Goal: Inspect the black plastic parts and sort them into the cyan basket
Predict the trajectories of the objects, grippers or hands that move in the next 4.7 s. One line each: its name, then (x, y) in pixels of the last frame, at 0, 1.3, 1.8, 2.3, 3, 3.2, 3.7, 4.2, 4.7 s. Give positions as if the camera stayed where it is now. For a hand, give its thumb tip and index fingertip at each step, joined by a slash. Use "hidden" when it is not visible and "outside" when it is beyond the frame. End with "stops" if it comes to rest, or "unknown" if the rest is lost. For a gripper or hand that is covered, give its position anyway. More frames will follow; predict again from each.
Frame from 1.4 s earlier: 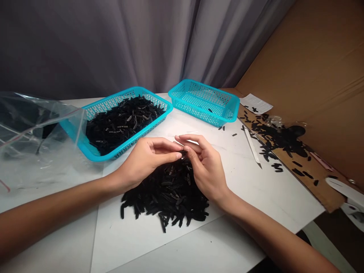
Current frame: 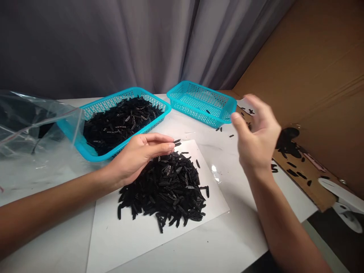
small black plastic part: (177, 143) (178, 146) (178, 147) (179, 148) (178, 146) (178, 147) (176, 148) (178, 146) (169, 133)
left hand: (178, 146)/(175, 142) (181, 148)/(180, 146) (179, 149)/(177, 144) (177, 146)/(177, 145) (176, 144)/(176, 144) (178, 146)/(176, 145) (178, 146)/(177, 150) (178, 146)/(177, 146) (168, 131)/(166, 136)
right hand: (233, 115)/(238, 96) (180, 147)/(180, 144) (183, 146)/(181, 145) (182, 147)/(179, 145) (182, 147)/(180, 145) (180, 149)/(181, 146) (186, 154)/(176, 155) (180, 148)/(180, 148) (180, 146)/(176, 148)

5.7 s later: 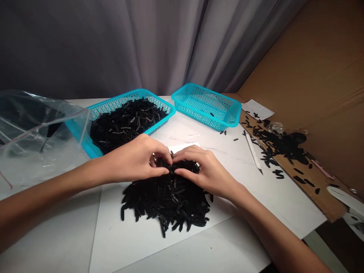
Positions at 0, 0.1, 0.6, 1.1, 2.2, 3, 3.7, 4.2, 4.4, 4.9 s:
small black plastic part: hidden (174, 163) (176, 158) (180, 159) (184, 154) (184, 154) (184, 156) hidden hidden hidden
left hand: (169, 170)/(173, 168) (173, 165)/(177, 161) (180, 165)/(181, 153) (181, 167)/(179, 159) (182, 154)/(179, 159) (179, 154)/(179, 156) (182, 150)/(179, 157) (150, 111)/(151, 102) (175, 152)/(175, 146) (178, 155)/(180, 153)
right hand: (175, 170)/(170, 163) (175, 168)/(170, 157) (181, 160)/(182, 158) (183, 161)/(183, 159) (183, 160)/(187, 153) (186, 155)/(186, 153) (186, 152)/(186, 160) (184, 153)/(186, 155) (183, 154)/(183, 151) (183, 156)/(183, 157)

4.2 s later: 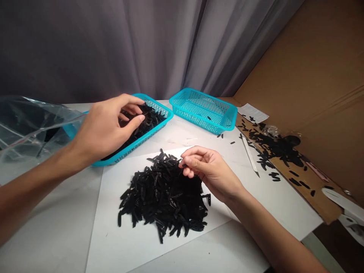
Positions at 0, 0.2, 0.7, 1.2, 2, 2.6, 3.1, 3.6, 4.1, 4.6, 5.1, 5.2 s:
left hand: (148, 116)/(148, 107) (172, 157)/(172, 150) (175, 160)/(177, 157) (175, 161)/(176, 160) (152, 127)/(145, 127) (175, 169)/(178, 165) (178, 162)/(178, 163) (178, 160)/(176, 161) (178, 162)/(180, 162) (175, 165)/(179, 165) stops
right hand: (181, 157)/(183, 159) (179, 159)/(180, 155) (180, 161)/(180, 161) (182, 161)/(181, 164) (173, 177)/(171, 169) (177, 168)/(174, 165) (182, 161)/(174, 154) (181, 157)/(173, 160) (180, 161)/(177, 156) (182, 163)/(183, 159) (183, 162)/(179, 164) (182, 164)/(180, 163)

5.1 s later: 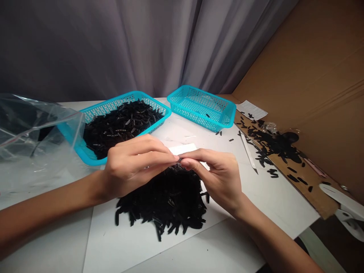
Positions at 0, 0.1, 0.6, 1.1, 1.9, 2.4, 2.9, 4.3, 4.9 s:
left hand: (171, 162)/(177, 161) (171, 162)/(177, 162) (162, 170)/(170, 169) (167, 181)/(187, 188) (181, 160)/(181, 160) (178, 157)/(178, 164) (180, 158)/(178, 162) (165, 178)/(166, 174) (175, 163)/(177, 166)
right hand: (180, 160)/(177, 162) (180, 162)/(178, 161) (187, 163)/(183, 166) (193, 169)/(178, 171) (180, 162)/(183, 164) (178, 160)/(179, 167) (179, 160)/(182, 165) (176, 170)/(173, 172) (175, 165)/(177, 165)

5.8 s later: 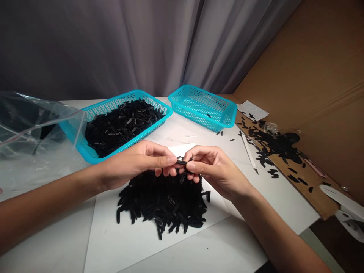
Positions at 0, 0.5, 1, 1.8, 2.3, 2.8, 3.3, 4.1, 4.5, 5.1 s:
left hand: (180, 162)/(176, 174) (182, 163)/(177, 174) (180, 164)/(178, 170) (179, 161)/(180, 162) (148, 116)/(150, 109) (172, 159)/(176, 162) (169, 159)/(177, 163) (174, 158)/(177, 160) (174, 161)/(175, 163) (150, 130)/(152, 109)
right hand: (184, 167)/(185, 165) (185, 169)/(185, 166) (184, 168)/(186, 164) (183, 161)/(182, 160) (182, 156)/(182, 154) (183, 153)/(185, 151) (183, 161)/(187, 155) (183, 161)/(182, 156) (181, 161)/(182, 160) (176, 163)/(180, 155)

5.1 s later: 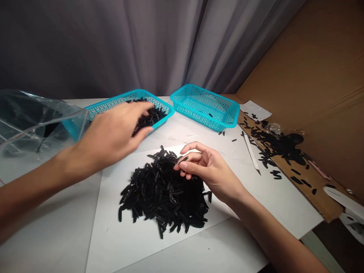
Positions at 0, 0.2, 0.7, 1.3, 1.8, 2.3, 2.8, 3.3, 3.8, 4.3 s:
left hand: (152, 129)/(155, 108) (177, 163)/(180, 157) (175, 160)/(178, 159) (175, 158)/(177, 159) (183, 160)/(180, 171) (147, 115)/(143, 117) (173, 161)/(179, 161) (177, 158)/(175, 162) (178, 160)/(178, 164) (180, 159)/(181, 155)
right hand: (179, 163)/(182, 155) (181, 162)/(187, 158) (184, 159)/(185, 156) (185, 157)/(185, 160) (185, 159)/(186, 165) (185, 150)/(183, 154) (180, 162)/(174, 150) (178, 162)/(179, 146) (180, 160)/(183, 157) (183, 155)/(185, 153)

